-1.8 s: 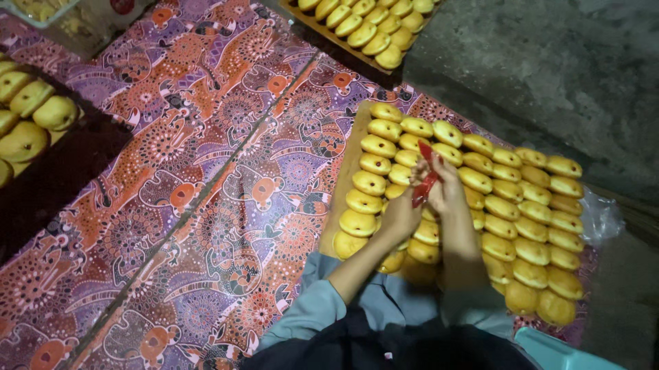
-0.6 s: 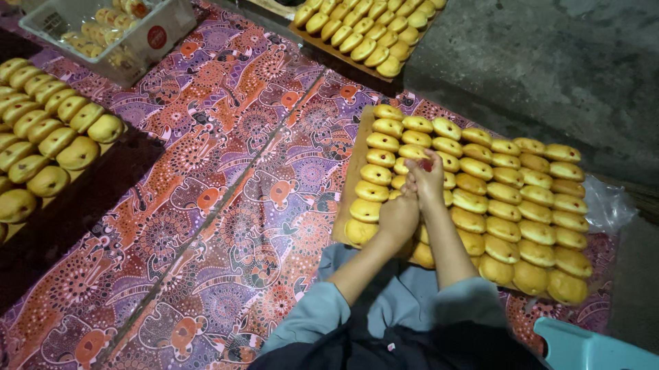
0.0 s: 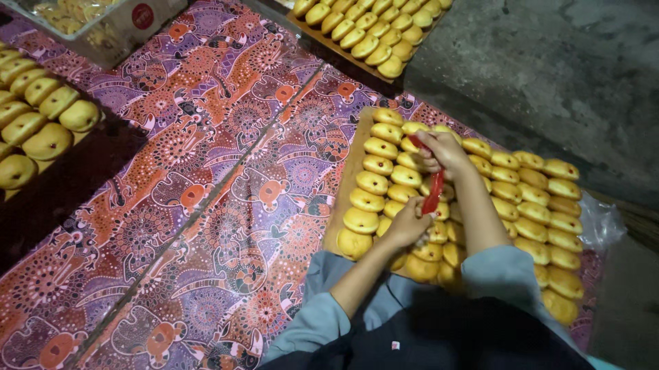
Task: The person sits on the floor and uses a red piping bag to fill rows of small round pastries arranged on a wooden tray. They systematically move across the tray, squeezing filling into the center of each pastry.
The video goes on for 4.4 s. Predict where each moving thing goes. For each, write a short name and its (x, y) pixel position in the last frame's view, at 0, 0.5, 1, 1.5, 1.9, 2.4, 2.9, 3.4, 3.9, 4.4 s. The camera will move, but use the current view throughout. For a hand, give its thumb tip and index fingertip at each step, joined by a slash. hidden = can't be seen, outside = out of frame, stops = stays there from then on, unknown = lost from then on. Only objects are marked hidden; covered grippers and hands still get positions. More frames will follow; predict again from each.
red piping bag: (435, 183) (425, 171) (419, 175) (423, 174) (427, 162) (416, 157) (416, 160) (416, 160) (468, 204) outside
left hand: (435, 214)/(429, 201) (422, 192)/(425, 187) (419, 186)/(422, 184) (423, 183)/(424, 185) (422, 178)/(426, 178) (415, 167)/(418, 168) (415, 169)/(419, 172) (414, 171)/(418, 172) (449, 252)/(446, 243) outside
right hand: (419, 133)/(419, 143) (395, 130)/(402, 137) (387, 127)/(399, 126) (390, 128)/(401, 131) (398, 117)/(412, 125) (387, 112)/(399, 121) (390, 113)/(400, 123) (390, 112)/(400, 121) (467, 183)/(460, 185) (548, 369)/(547, 363)

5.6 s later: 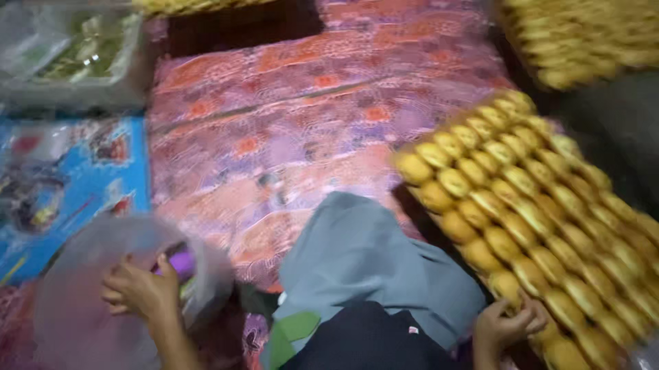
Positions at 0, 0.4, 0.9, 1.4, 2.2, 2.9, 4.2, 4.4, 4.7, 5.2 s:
brown piping bag: hidden hidden hidden hidden hidden (331, 214) (506, 253) (522, 244) (539, 232) (545, 250)
translucent plastic bucket: (129, 293) (181, 303) (164, 328) (166, 324) (168, 344) (128, 294) hidden hidden hidden hidden
green cardboard box: hidden (223, 301) (221, 300) (191, 278) (132, 354) (132, 354) hidden hidden hidden hidden
left hand: (175, 257)/(138, 258) (262, 288)/(259, 285) (227, 293)/(222, 298) (211, 296)/(202, 292) (175, 303)/(173, 309) (308, 218)/(315, 203) (476, 267)/(476, 274) (487, 259)/(479, 265) (496, 255)/(484, 265) (503, 249)/(492, 261)
right hand: (512, 302)/(526, 301) (355, 219)/(354, 207) (277, 289)/(264, 281) (277, 294)/(265, 286) (275, 303)/(264, 293) (348, 237)/(324, 235) (515, 241)/(517, 234) (523, 231)/(530, 227) (531, 224)/(540, 228) (525, 253)/(544, 235)

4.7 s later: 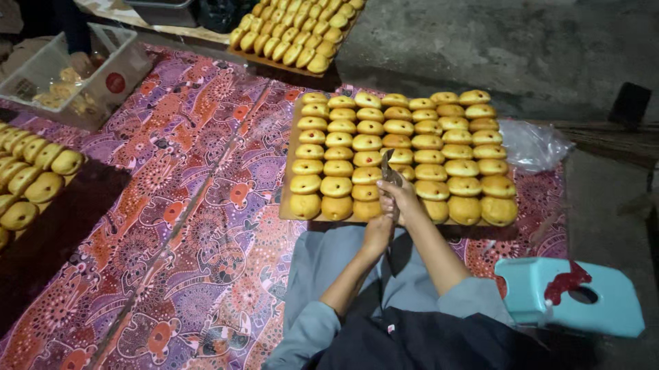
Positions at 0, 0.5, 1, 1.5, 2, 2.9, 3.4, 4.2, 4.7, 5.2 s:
brown piping bag: (390, 180) (402, 188) (408, 174) (417, 120) (408, 131) (405, 183) (422, 202) (418, 216) (433, 235) (469, 269)
left hand: (390, 214)/(392, 226) (386, 209)/(390, 222) (394, 181)/(396, 175) (417, 119)/(407, 102) (407, 138)/(398, 135) (405, 237)/(404, 237) (411, 262)/(409, 261) (413, 271)/(409, 271) (424, 290)/(424, 287) (449, 333)/(445, 329)
right hand: (379, 183)/(386, 179) (393, 203)/(391, 182) (410, 185)/(399, 169) (423, 116)/(404, 110) (406, 134)/(400, 131) (413, 185)/(402, 175) (416, 203)/(421, 204) (402, 216)/(415, 200) (420, 233)/(431, 219) (469, 252)/(470, 244)

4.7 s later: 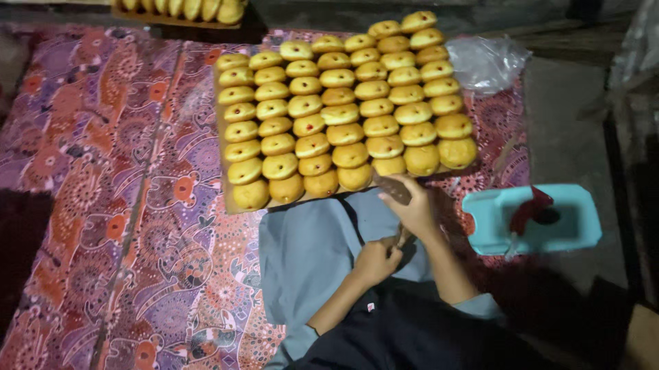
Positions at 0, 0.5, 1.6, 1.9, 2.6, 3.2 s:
brown piping bag: (396, 193) (439, 216) (436, 190) (434, 184) (432, 186) (435, 190)
left hand: (399, 250)/(398, 246) (431, 283)/(427, 279) (422, 261)/(420, 259) (421, 256)/(421, 251) (419, 255)/(417, 253) (419, 259)/(415, 261)
right hand: (382, 196)/(390, 178) (436, 199)/(436, 189) (427, 182)/(430, 185) (424, 176)/(431, 175) (422, 178)/(430, 177) (426, 184)/(434, 181)

